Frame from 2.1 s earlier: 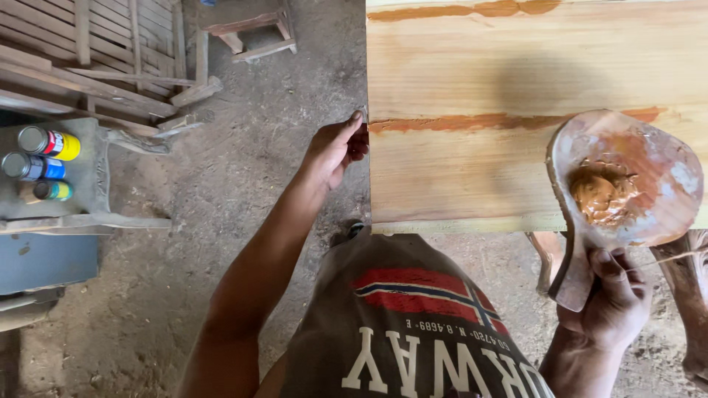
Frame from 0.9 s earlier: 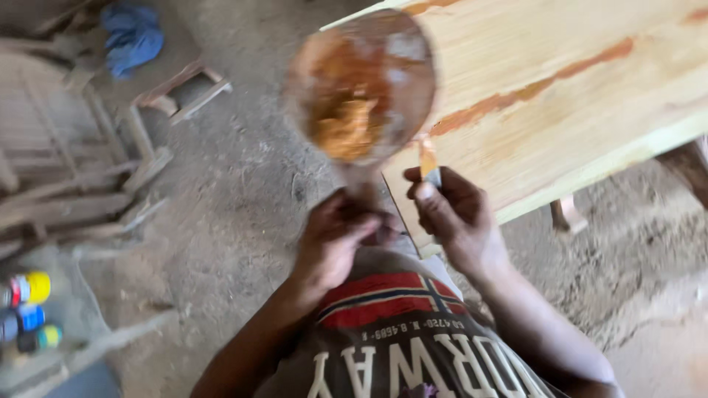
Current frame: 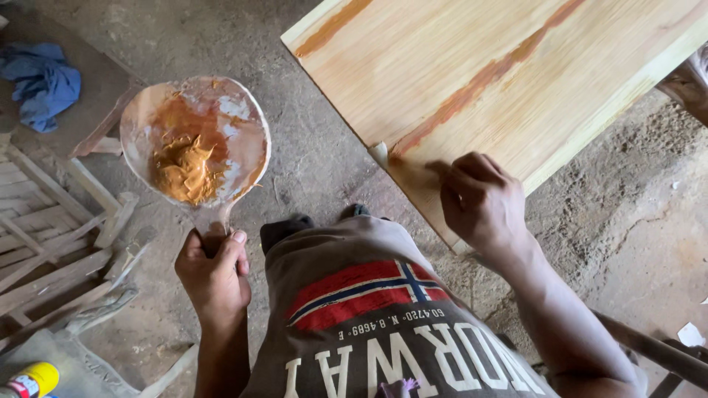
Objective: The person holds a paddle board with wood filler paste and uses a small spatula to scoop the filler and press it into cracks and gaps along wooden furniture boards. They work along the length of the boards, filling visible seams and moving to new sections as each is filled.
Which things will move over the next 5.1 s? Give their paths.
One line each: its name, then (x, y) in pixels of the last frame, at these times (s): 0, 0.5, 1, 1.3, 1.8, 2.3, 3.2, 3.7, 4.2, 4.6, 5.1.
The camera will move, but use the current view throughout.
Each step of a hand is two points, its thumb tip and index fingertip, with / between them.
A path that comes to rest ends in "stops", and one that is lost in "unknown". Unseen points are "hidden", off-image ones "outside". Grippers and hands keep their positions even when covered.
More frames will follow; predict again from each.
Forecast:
wooden paddle board with orange filler: (197, 150) (221, 85) (294, 64) (308, 37) (321, 59) (275, 62) (261, 63) (261, 60) (263, 61) (260, 60) (282, 57)
small spatula with dark handle: (436, 168) (428, 176) (397, 169) (386, 145) (384, 142) (450, 179) (446, 173) (500, 156) (469, 156) (535, 127) (486, 181)
left hand: (241, 236)/(223, 242) (242, 196)/(223, 194) (278, 176)/(261, 179) (286, 153)/(270, 155) (308, 164)/(292, 166) (271, 169)/(260, 173) (257, 169)/(241, 170) (257, 170)/(242, 170) (255, 169)/(243, 168) (257, 168)/(247, 166) (277, 170)/(266, 170)
right hand: (457, 168)/(443, 159) (458, 186)/(442, 178) (419, 174)/(418, 160) (398, 159)/(392, 148) (420, 158)/(411, 139) (461, 196)/(449, 176) (482, 193)/(459, 171) (505, 182)/(490, 161) (492, 177)/(476, 160) (538, 155)/(526, 134) (505, 200)/(493, 185)

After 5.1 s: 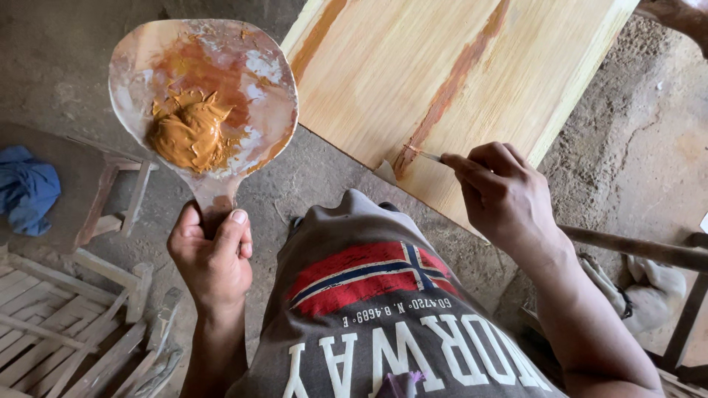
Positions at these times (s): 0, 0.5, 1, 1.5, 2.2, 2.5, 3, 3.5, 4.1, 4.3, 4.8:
wooden paddle board with orange filler: (205, 108) (252, 110) (289, 131) (243, 101) (299, 101) (223, 116) (136, 66) outside outside outside outside
small spatula with dark handle: (439, 158) (495, 165) (564, 145) (555, 162) (588, 117) (541, 44) outside outside (527, 7) (467, 83) (402, 194)
left hand: (239, 213)/(229, 217) (277, 214)/(269, 217) (310, 230)/(302, 232) (280, 233)/(269, 240) (339, 253)/(320, 262) (270, 238)/(257, 244) (144, 181)/(131, 185) (163, 65)/(149, 63) outside outside outside
right hand: (462, 171)/(446, 160) (510, 184)/(498, 173) (582, 155)/(566, 136) (594, 160)/(571, 145) (640, 130)/(621, 110) (582, 49)/(564, 37) outside outside (544, 31)/(523, 9) (494, 97)/(476, 65) (449, 221)/(426, 177)

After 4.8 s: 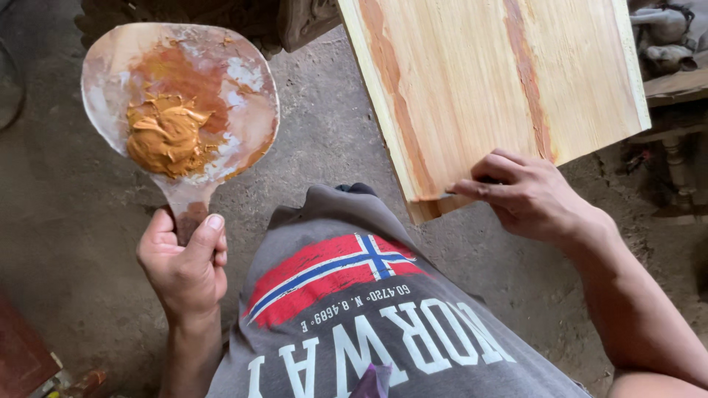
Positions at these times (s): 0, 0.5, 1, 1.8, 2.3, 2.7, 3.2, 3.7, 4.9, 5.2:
wooden paddle board with orange filler: (181, 113) (203, 97) (244, 95) (233, 110) (194, 4) outside outside outside outside outside
small spatula with dark handle: (449, 196) (460, 179) (360, 150) (272, 170) outside outside outside outside outside outside
left hand: (216, 217)/(204, 215) (215, 191)/(215, 195) (251, 201)/(242, 189) (226, 214)/(220, 198) (199, 118)/(193, 110) (184, 56)/(172, 52) outside outside outside outside
right hand: (488, 181)/(453, 176) (484, 181)/(462, 173) (393, 165)/(374, 146) (315, 171)/(284, 153) outside outside (388, 16)/outside (376, 19)/outside (382, 24)/outside (370, 20)/outside

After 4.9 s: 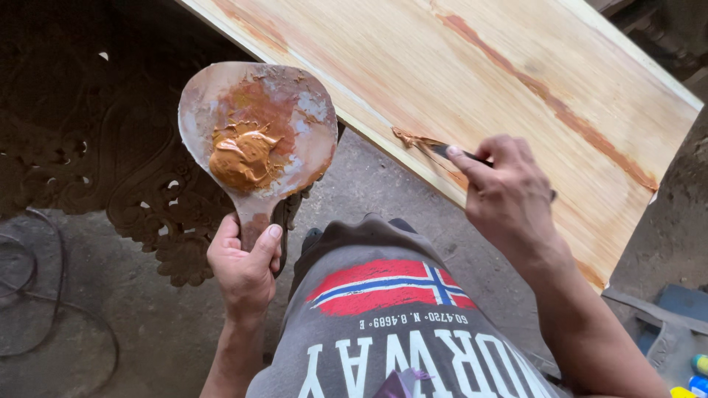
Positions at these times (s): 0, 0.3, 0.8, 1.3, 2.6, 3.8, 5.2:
wooden paddle board with orange filler: (258, 139) (251, 145) (252, 140) (247, 136) (252, 132) (256, 119) (226, 156)
small spatula with dark handle: (448, 151) (421, 152) (412, 150) (401, 143) (443, 162) (442, 175) (417, 99)
left hand: (276, 227)/(265, 220) (273, 231)/(262, 226) (273, 228)/(263, 222) (270, 223)/(259, 217) (272, 222)/(261, 218) (266, 210)/(255, 205) (271, 241)/(257, 243)
right hand: (462, 173)/(441, 156) (456, 178)/(437, 153) (438, 172)/(420, 146) (434, 169)/(417, 144) (465, 187)/(444, 162) (474, 197)/(456, 174) (439, 92)/(411, 103)

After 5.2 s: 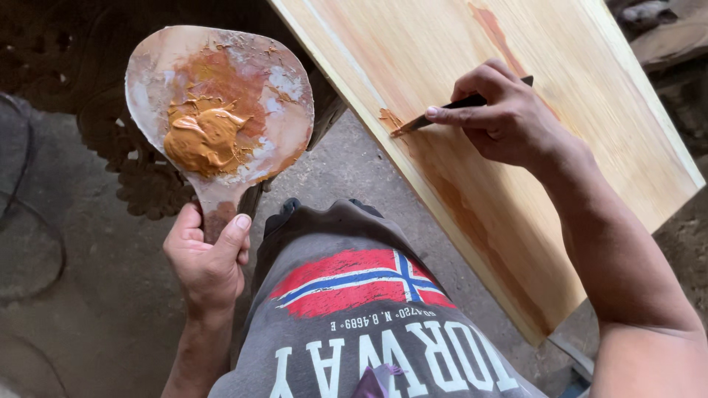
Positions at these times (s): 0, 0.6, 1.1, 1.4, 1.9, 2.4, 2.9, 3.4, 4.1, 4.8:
wooden paddle board with orange filler: (219, 116) (209, 127) (223, 128) (231, 119) (220, 119) (222, 115) (236, 120) (275, 110) (279, 109) (265, 111)
small spatula with dark handle: (436, 115) (420, 95) (430, 152) (462, 196) (401, 89) (431, 123) (481, 232) (459, 222) (484, 206) (467, 224)
left hand: (244, 218)/(229, 215) (243, 224)/(229, 225) (245, 224)/(230, 227) (251, 218)/(238, 217) (251, 218)/(237, 215) (252, 215)/(239, 214) (252, 219)/(239, 215) (272, 209)/(261, 199) (275, 207)/(265, 199) (269, 209)/(257, 203)
right hand: (460, 114)/(428, 117) (445, 84)/(425, 83) (463, 149)/(437, 151) (480, 178)/(458, 178) (430, 88)/(412, 92) (456, 113)/(431, 119) (496, 226)/(474, 220) (484, 237)/(471, 224) (491, 210)/(470, 199) (491, 225)/(462, 221)

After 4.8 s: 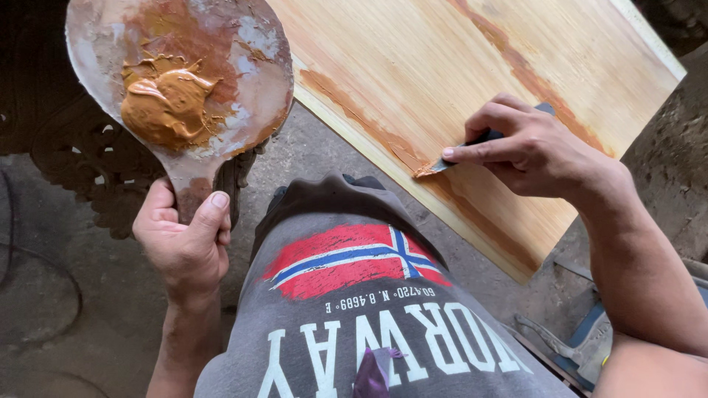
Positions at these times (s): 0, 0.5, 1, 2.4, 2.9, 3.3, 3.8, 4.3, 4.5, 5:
wooden paddle board with orange filler: (180, 80) (184, 67) (195, 88) (361, 278) (362, 317) (358, 319) (348, 324) (340, 329) (338, 330) (345, 331)
small spatula with dark handle: (449, 161) (458, 159) (454, 166) (454, 267) (374, 87) (371, 84) (338, 67) (401, 122) (414, 121) (367, 92)
left hand: (221, 194)/(205, 189) (222, 190)/(207, 183) (232, 203)/(218, 200) (431, 331)/(415, 330) (452, 322)/(445, 329) (448, 325)/(439, 332) (436, 333)/(429, 341) (425, 341)/(420, 347) (425, 343)/(417, 348) (431, 344)/(423, 350)
right hand: (478, 157)/(442, 159) (482, 163)/(455, 161) (473, 149)/(450, 150) (477, 241)/(451, 262) (406, 69)/(383, 84) (389, 62)/(366, 79) (374, 49)/(351, 63) (418, 98)/(399, 114) (416, 96)/(404, 113) (384, 75)/(370, 90)

